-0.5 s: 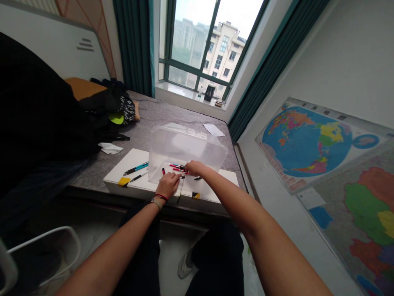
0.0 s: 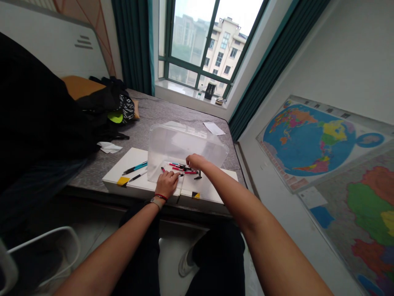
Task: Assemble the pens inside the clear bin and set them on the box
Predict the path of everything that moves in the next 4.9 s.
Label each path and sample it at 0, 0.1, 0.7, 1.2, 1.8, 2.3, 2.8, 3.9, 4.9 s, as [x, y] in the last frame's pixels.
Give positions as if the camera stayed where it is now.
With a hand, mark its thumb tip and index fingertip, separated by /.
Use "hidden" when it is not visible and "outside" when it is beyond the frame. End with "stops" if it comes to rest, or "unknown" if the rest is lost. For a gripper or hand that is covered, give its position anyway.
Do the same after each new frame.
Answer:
right hand: [191, 166]/[189, 166] [193, 167]/[191, 166] [193, 170]/[190, 169] [188, 172]/[187, 170] [187, 175]/[186, 171] [185, 170]/[185, 169] [186, 176]/[186, 176] stops

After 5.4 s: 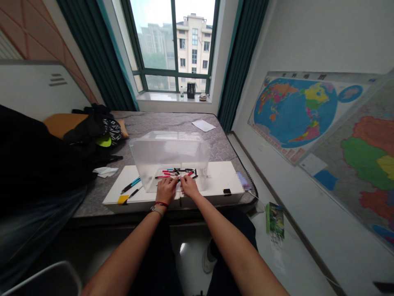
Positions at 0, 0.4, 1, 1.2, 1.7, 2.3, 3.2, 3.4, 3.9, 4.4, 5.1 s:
black pen: [178, 180] [178, 179] [177, 180] [177, 180] [178, 180] [177, 181] [152, 192] [151, 197] [145, 200] [147, 201] [125, 178]
left hand: [176, 184]/[179, 177] [176, 183]/[178, 178] [176, 183]/[178, 178] [176, 183]/[178, 178] [176, 183]/[178, 178] [177, 183]/[177, 179] [181, 193]/[177, 191] [180, 201]/[178, 198] [172, 206]/[172, 204] [174, 207]/[174, 205] [135, 174]/[136, 173]
right hand: [180, 177]/[182, 183] [179, 176]/[181, 182] [178, 177]/[181, 183] [180, 175]/[181, 183] [181, 175]/[181, 181] [182, 174]/[181, 182] [185, 169]/[181, 182] [184, 169]/[181, 182] [183, 170]/[180, 182] [183, 170]/[180, 182] [181, 172]/[180, 182]

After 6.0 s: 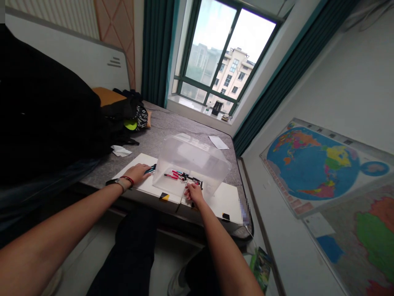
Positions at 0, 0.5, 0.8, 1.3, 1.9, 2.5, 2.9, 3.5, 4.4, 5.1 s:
red pen barrel: [172, 177] [172, 177] [172, 177] [172, 177] [172, 177] [172, 177] [172, 177] [172, 177] [180, 180] [179, 177]
left hand: [151, 174]/[151, 169] [145, 161]/[142, 154] [177, 187]/[181, 184] [179, 185]/[180, 183] [178, 186]/[180, 184] [178, 186]/[180, 185] [178, 186]/[180, 184] [178, 185]/[179, 184] [179, 182]/[181, 179] [178, 181]/[182, 178]
right hand: [187, 182]/[186, 188] [186, 186]/[186, 189] [186, 189]/[185, 190] [186, 185]/[183, 185] [177, 170]/[176, 170] [173, 170]/[172, 170] [172, 172]/[171, 171] [179, 172]/[179, 172] [190, 183]/[190, 183] [190, 184]/[190, 183]

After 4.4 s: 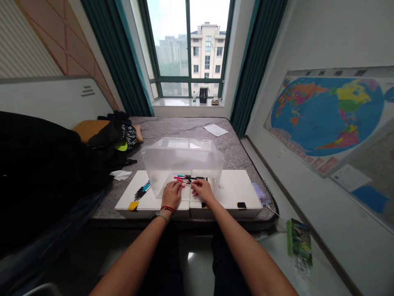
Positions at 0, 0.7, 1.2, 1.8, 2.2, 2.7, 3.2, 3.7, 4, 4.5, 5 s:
right hand: [191, 184]/[192, 185] [191, 185]/[192, 185] [191, 185]/[193, 185] [191, 186]/[193, 185] [191, 186]/[192, 185] [181, 186]/[178, 185] [178, 186]/[175, 184] [176, 171]/[176, 171] [182, 177]/[181, 175] [168, 178]/[167, 176] [168, 176]/[166, 176]

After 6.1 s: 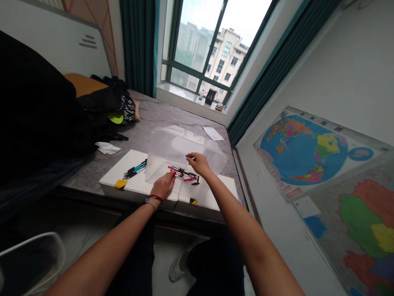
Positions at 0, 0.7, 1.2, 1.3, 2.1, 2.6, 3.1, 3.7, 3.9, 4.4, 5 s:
left hand: [175, 178]/[176, 173] [175, 177]/[175, 173] [172, 176]/[173, 172] [171, 174]/[171, 169] [169, 174]/[170, 170] [173, 177]/[174, 172] [170, 176]/[171, 172] stops
right hand: [188, 159]/[186, 157] [184, 170]/[183, 170] [180, 172]/[179, 171] [183, 171]/[182, 170] [195, 176]/[193, 173] [196, 173]/[195, 173] [194, 172]/[193, 172] [190, 170]/[188, 171] [189, 172]/[188, 172] [190, 179]/[188, 176] [181, 171]/[181, 170]

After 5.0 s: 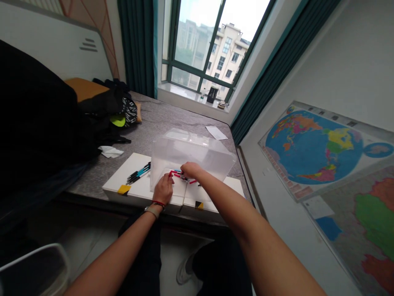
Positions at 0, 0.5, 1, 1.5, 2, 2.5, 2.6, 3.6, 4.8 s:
red pen barrel: [171, 175] [169, 175] [167, 175] [172, 174] [172, 174] [170, 176] [170, 176] [171, 175] [178, 180]
left hand: [171, 178]/[174, 179] [170, 177]/[174, 171] [171, 177]/[172, 173] [174, 178]/[174, 175] [174, 179]/[174, 175] [172, 179]/[174, 176] [172, 179]/[174, 176] [172, 179]/[174, 177] [180, 183]/[180, 178]
right hand: [184, 174]/[184, 173] [183, 174]/[182, 175] [186, 173]/[185, 173] [201, 176]/[198, 172] [197, 178]/[196, 177] [189, 178]/[188, 178] [188, 177]/[187, 178] [193, 161]/[192, 159] [186, 171]/[183, 174]

